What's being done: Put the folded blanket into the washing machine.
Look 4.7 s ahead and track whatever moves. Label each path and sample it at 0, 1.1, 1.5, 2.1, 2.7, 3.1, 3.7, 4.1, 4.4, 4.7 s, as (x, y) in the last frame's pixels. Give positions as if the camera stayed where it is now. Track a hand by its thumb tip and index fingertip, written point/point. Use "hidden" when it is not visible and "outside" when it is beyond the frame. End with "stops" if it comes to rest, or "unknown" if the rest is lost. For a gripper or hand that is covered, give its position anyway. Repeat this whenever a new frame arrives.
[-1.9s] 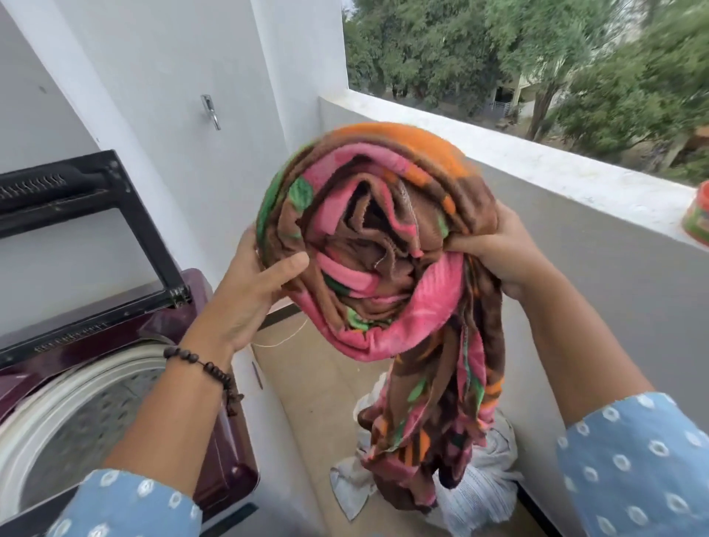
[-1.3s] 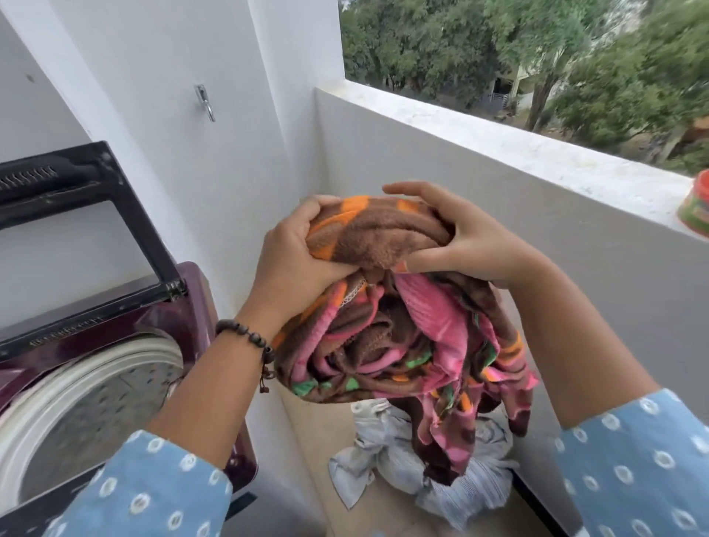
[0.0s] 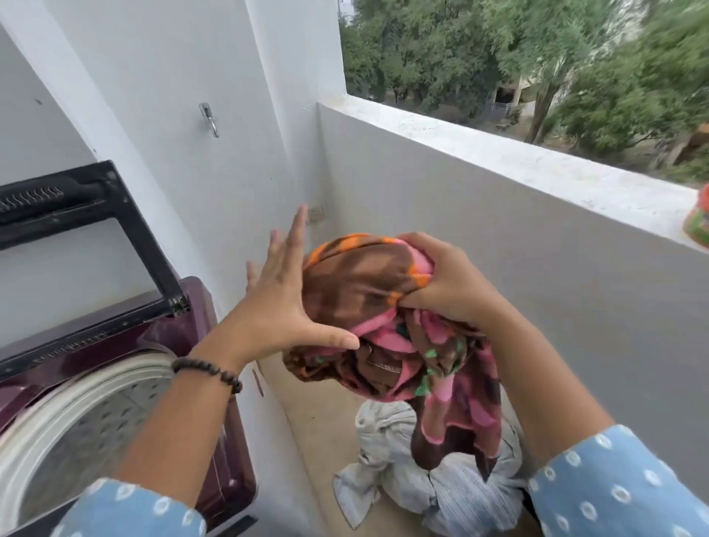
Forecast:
brown and pink floral blanket: (382, 327) (359, 300) (371, 330) (372, 317) (251, 306) (44, 332) (130, 438) (118, 471) stops
left hand: (363, 345)/(304, 205) (301, 255)/(265, 224) (342, 342)/(317, 220) (337, 266)/(314, 227) (162, 292)/(128, 254) outside (33, 441)/(11, 423) (51, 431)/(32, 417) (47, 425)/(49, 411) (43, 411)/(59, 399)
right hand: (393, 301)/(384, 247) (407, 308)/(406, 250) (400, 297)/(394, 252) (420, 302)/(418, 232) (305, 319)/(314, 269) (111, 335)/(120, 272) (127, 410)/(145, 376) (119, 393)/(129, 374) (116, 382)/(112, 384) (106, 383)/(106, 390)

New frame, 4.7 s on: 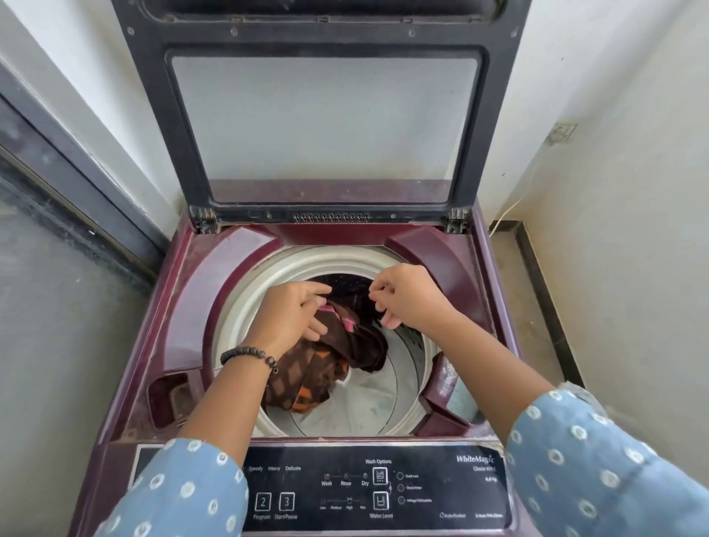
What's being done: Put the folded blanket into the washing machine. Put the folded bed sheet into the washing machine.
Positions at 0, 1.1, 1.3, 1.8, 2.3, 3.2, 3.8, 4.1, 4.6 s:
pale blue-grey patterned bed sheet: (528, 448) (528, 448) (528, 448) (528, 448) (528, 448) (558, 477) (631, 471) (634, 448) (643, 440)
left hand: (318, 296)/(331, 288) (685, 373)/(671, 337) (695, 439)/(694, 388) (671, 489)/(673, 454) (602, 460)/(601, 430) (623, 469)/(636, 427) (686, 484)/(690, 415) outside outside
right hand: (380, 294)/(374, 299) (673, 368)/(667, 339) (688, 434)/(706, 395) (670, 494)/(685, 466) (607, 465)/(615, 437) (672, 455)/(676, 471) outside outside outside

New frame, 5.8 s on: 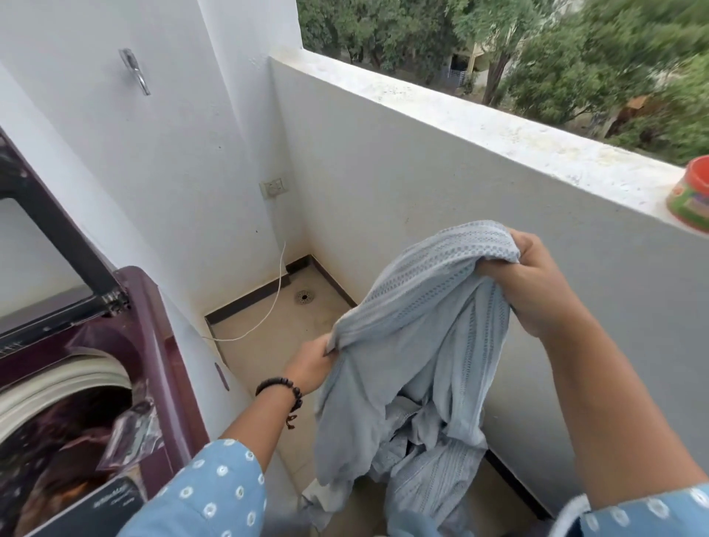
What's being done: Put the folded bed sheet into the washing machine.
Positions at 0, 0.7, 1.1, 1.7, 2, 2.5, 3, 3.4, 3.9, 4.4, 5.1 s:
pale blue-grey patterned bed sheet: (415, 371) (412, 430) (424, 384) (424, 404) (423, 375) (410, 394) (433, 393) (425, 387) (414, 407) (429, 374) (437, 401)
left hand: (341, 346)/(345, 349) (401, 388)/(405, 349) (360, 344)/(362, 358) (428, 313)/(401, 270) (377, 348)/(377, 344) (379, 234)/(393, 239) (454, 365)/(394, 302) (351, 310)/(350, 320) (426, 286)/(399, 237) (391, 325)/(383, 329) (422, 260)/(424, 249)
right hand: (455, 267)/(450, 248) (437, 320)/(421, 317) (507, 244)/(507, 255) (425, 294)/(424, 289) (442, 238)/(440, 245) (387, 341)/(400, 232) (439, 255)/(462, 275) (453, 265)/(466, 278) (418, 277)/(412, 282) (490, 202)/(501, 189) (433, 272)/(419, 272)

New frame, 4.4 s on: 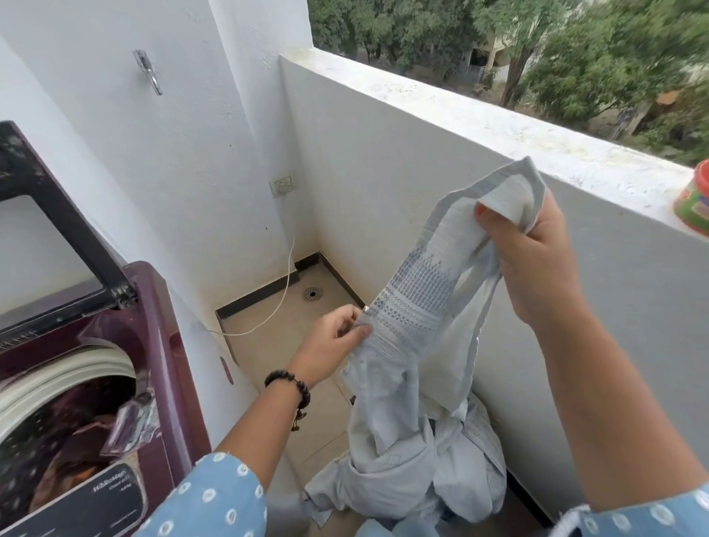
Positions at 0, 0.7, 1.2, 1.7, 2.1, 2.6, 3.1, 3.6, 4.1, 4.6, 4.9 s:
pale blue-grey patterned bed sheet: (421, 376) (429, 403) (460, 383) (478, 356) (451, 374) (484, 353) (461, 388) (504, 343) (456, 382) (488, 331) (443, 363)
left hand: (382, 326)/(376, 330) (411, 262)/(412, 252) (482, 333)/(482, 307) (441, 282)/(444, 295) (465, 250)/(449, 260) (404, 355)/(403, 363) (493, 263)/(476, 258) (421, 336)/(406, 344) (484, 243)/(490, 236) (391, 346)/(377, 353) (400, 270)/(398, 267)
right hand: (479, 205)/(487, 192) (422, 274)/(408, 274) (500, 217)/(468, 212) (604, 178)/(572, 186) (474, 257)/(466, 261) (562, 196)/(563, 189) (465, 297)/(457, 281) (613, 161)/(621, 151) (466, 288)/(457, 264) (575, 194)/(578, 173) (487, 263)/(479, 241)

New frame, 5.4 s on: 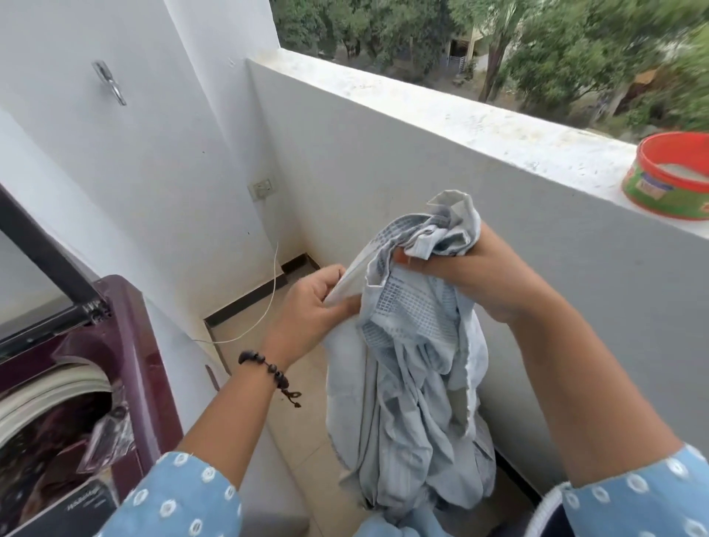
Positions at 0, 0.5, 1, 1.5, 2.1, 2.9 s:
pale blue-grey patterned bed sheet: (408, 365) (425, 337) (410, 372) (398, 359) (351, 351) (256, 434)
left hand: (377, 295)/(369, 290) (285, 301)/(288, 315) (373, 241)/(376, 210) (406, 259)/(399, 235) (271, 205)/(266, 193) (226, 359)/(223, 220)
right hand: (397, 259)/(397, 246) (487, 199)/(482, 175) (381, 266)/(375, 244) (370, 241)/(392, 153) (339, 295)/(328, 281) (250, 374)/(222, 296)

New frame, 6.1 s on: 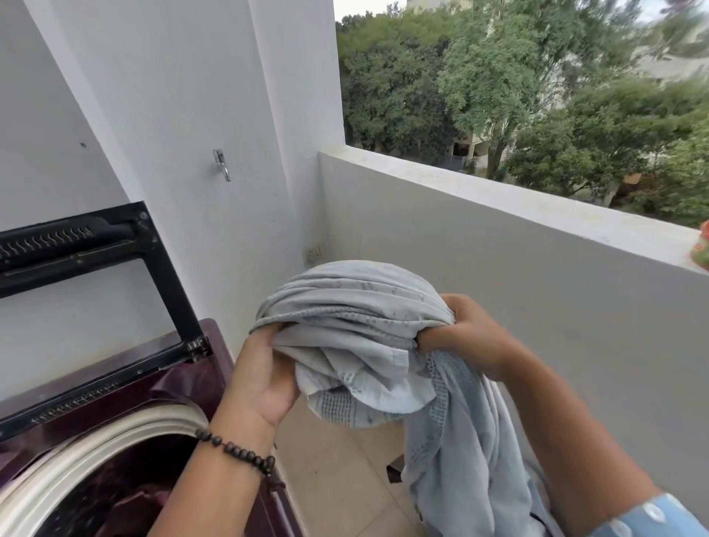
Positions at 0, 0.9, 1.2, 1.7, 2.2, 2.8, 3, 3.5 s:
pale blue-grey patterned bed sheet: (399, 365) (428, 390) (472, 354) (447, 326) (439, 315) (510, 364) (506, 363) (458, 306)
left hand: (300, 303)/(316, 296) (425, 335)/(387, 250) (428, 318)/(405, 261) (398, 246)/(374, 220) (365, 236)/(339, 225) (506, 339)/(473, 219) (471, 310)/(459, 237) (411, 215)/(368, 210)
right hand: (422, 350)/(411, 334) (456, 396)/(430, 332) (490, 258)/(485, 254) (481, 321)/(450, 269) (465, 335)/(453, 319) (467, 289)/(459, 279) (478, 296)/(461, 270) (505, 366)/(463, 291)

